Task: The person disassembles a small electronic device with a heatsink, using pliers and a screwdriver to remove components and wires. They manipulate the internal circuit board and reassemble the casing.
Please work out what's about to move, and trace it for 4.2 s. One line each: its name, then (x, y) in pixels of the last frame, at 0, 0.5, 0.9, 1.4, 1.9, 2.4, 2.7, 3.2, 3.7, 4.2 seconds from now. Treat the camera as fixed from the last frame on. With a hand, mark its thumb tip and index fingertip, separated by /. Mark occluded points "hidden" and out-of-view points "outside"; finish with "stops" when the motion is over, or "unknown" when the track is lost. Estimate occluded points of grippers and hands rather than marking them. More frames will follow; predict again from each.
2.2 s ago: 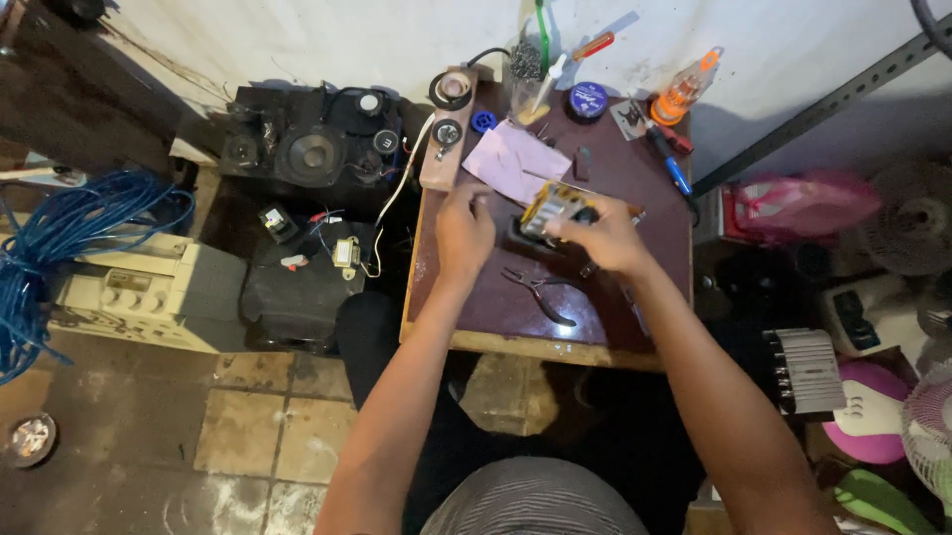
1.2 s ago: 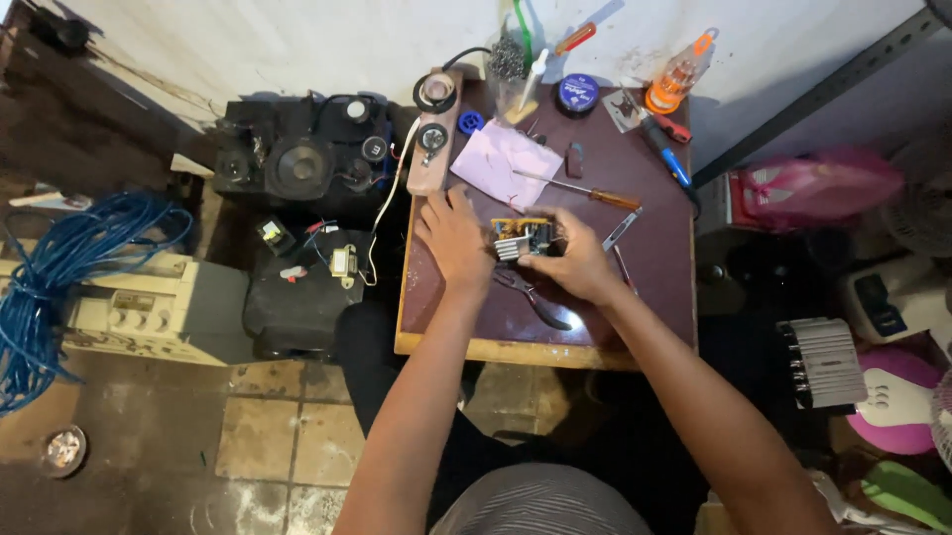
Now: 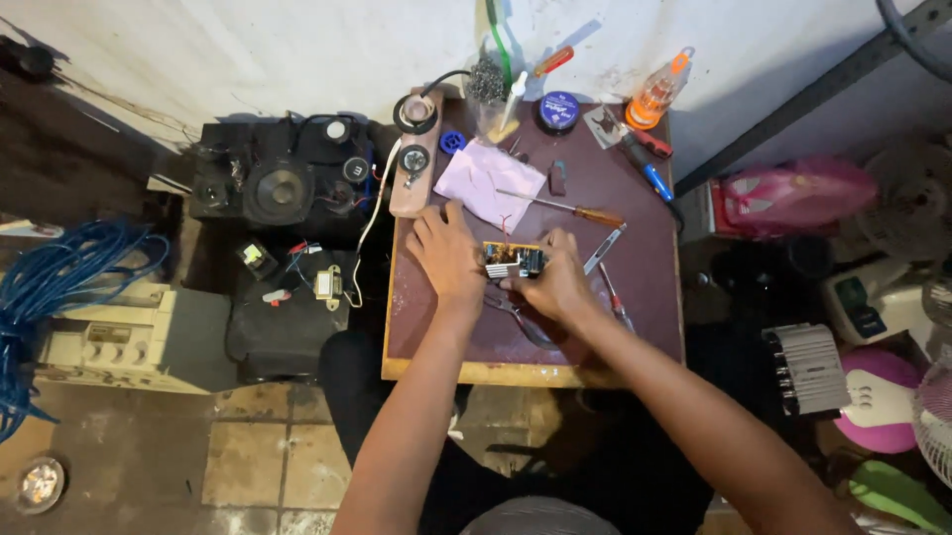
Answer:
circuit board assembly with heatsink and black panel: (513, 260) (511, 255) (495, 242) (536, 301) (563, 306) (573, 314) (573, 318) (559, 320) (540, 306) (595, 317)
left hand: (454, 221)/(457, 212) (455, 223)/(460, 212) (495, 242)/(461, 221) (557, 372)/(498, 254) (546, 351)/(538, 278) (543, 338)/(547, 294) (546, 346)/(546, 299) (554, 357)/(537, 291) (567, 349)/(506, 278) (540, 346)/(530, 287)
right hand: (510, 289)/(526, 264) (498, 282)/(518, 263) (517, 288)/(545, 213) (575, 266)/(559, 228) (588, 275)/(569, 242) (616, 305)/(607, 248) (612, 292)/(597, 246) (585, 274)/(573, 247) (594, 293)/(577, 251) (641, 280)/(633, 232)

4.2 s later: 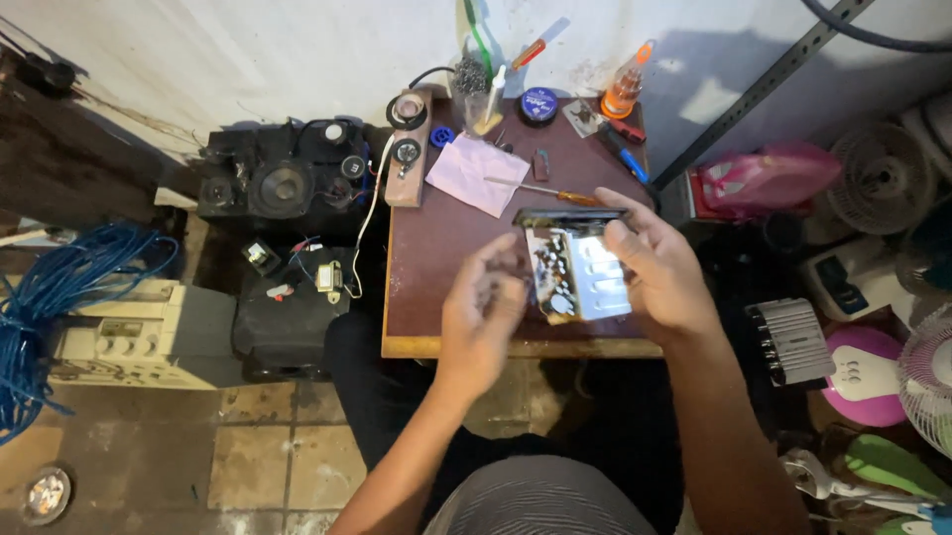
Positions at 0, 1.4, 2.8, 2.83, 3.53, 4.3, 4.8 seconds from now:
circuit board assembly with heatsink and black panel: (574, 267) (563, 312) (586, 312) (586, 312) (544, 289) (554, 295) (552, 297)
left hand: (520, 280)/(511, 235) (506, 275)/(508, 255) (523, 287)/(511, 271) (524, 287)/(511, 272) (504, 259)/(495, 249) (497, 303)/(530, 252) (503, 324)/(519, 264)
right hand: (611, 225)/(604, 190) (593, 281)/(591, 210) (589, 253)/(554, 242) (590, 254)/(556, 243) (541, 311)/(537, 278) (557, 295)/(632, 323) (564, 313)/(588, 317)

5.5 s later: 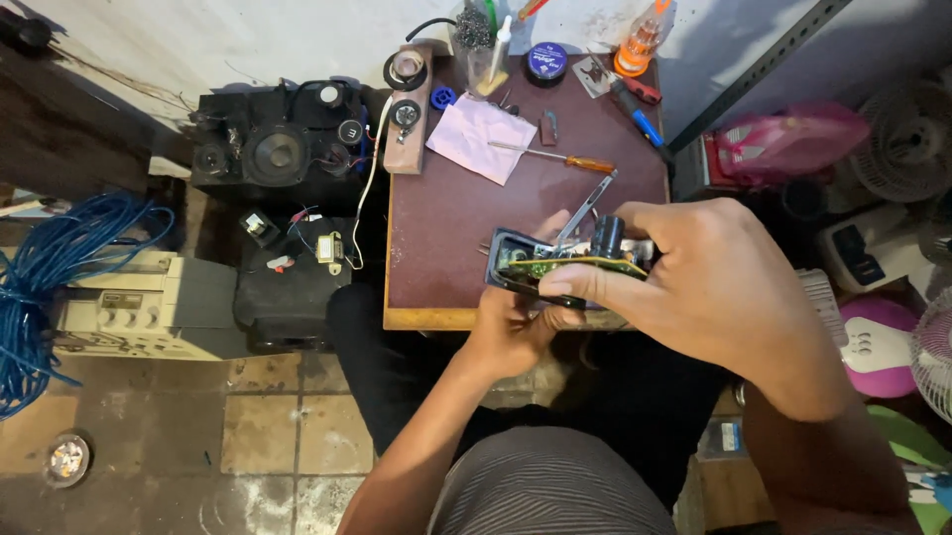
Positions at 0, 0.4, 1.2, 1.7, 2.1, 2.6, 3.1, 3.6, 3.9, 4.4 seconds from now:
circuit board assembly with heatsink and black panel: (567, 265) (566, 257) (554, 236) (460, 225) (485, 212) (492, 220) (454, 203) (434, 221) (443, 228) (467, 238)
small thin screwdriver: hidden hidden (615, 276) (609, 230) (612, 226) (535, 270) (540, 282) (507, 279) stops
left hand: (581, 312)/(558, 218) (578, 317)/(574, 296) (538, 217)/(523, 216) (415, 197)/(416, 193) (453, 182)/(442, 174) (461, 188)/(449, 183) (390, 184)/(425, 140) (385, 183)/(454, 140) (405, 189)/(473, 142) (426, 187)/(518, 172)
right hand: (555, 281)/(657, 286) (554, 247)/(610, 244) (555, 184)/(553, 181) (607, 253)/(622, 243) (610, 232)/(604, 225) (545, 274)/(539, 275) (555, 284)/(547, 283) (522, 288)/(517, 283) (515, 285)/(510, 277) (523, 279)/(532, 278)

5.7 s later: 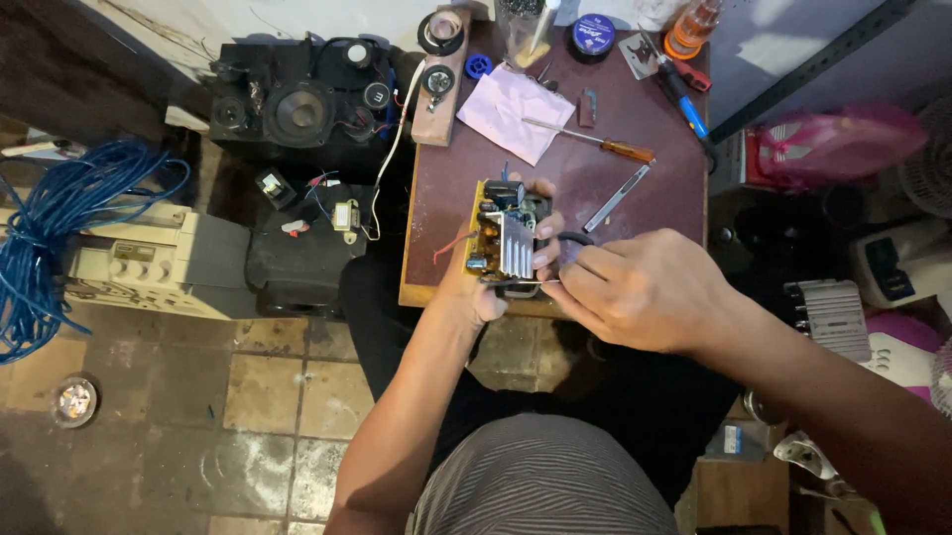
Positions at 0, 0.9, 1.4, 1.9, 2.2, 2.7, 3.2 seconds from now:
circuit board assembly with heatsink and black panel: (504, 235) (503, 228) (506, 224) (509, 217) (517, 213) (540, 161) (543, 147)
small thin screwdriver: (535, 282) (550, 277) (542, 273) (537, 265) (533, 253) (550, 199) hidden
left hand: (491, 194)/(554, 183) (514, 181)/(546, 182) (506, 192)/(531, 177) (489, 176)/(529, 171) (492, 171)/(520, 189) (527, 141)/(536, 126) (572, 165)/(550, 99)
right hand: (554, 282)/(581, 282) (574, 289)/(609, 300) (559, 285)/(585, 288) (550, 269)/(593, 284) (544, 262)/(563, 264) (555, 202)/(578, 213) (547, 197)/(586, 209)

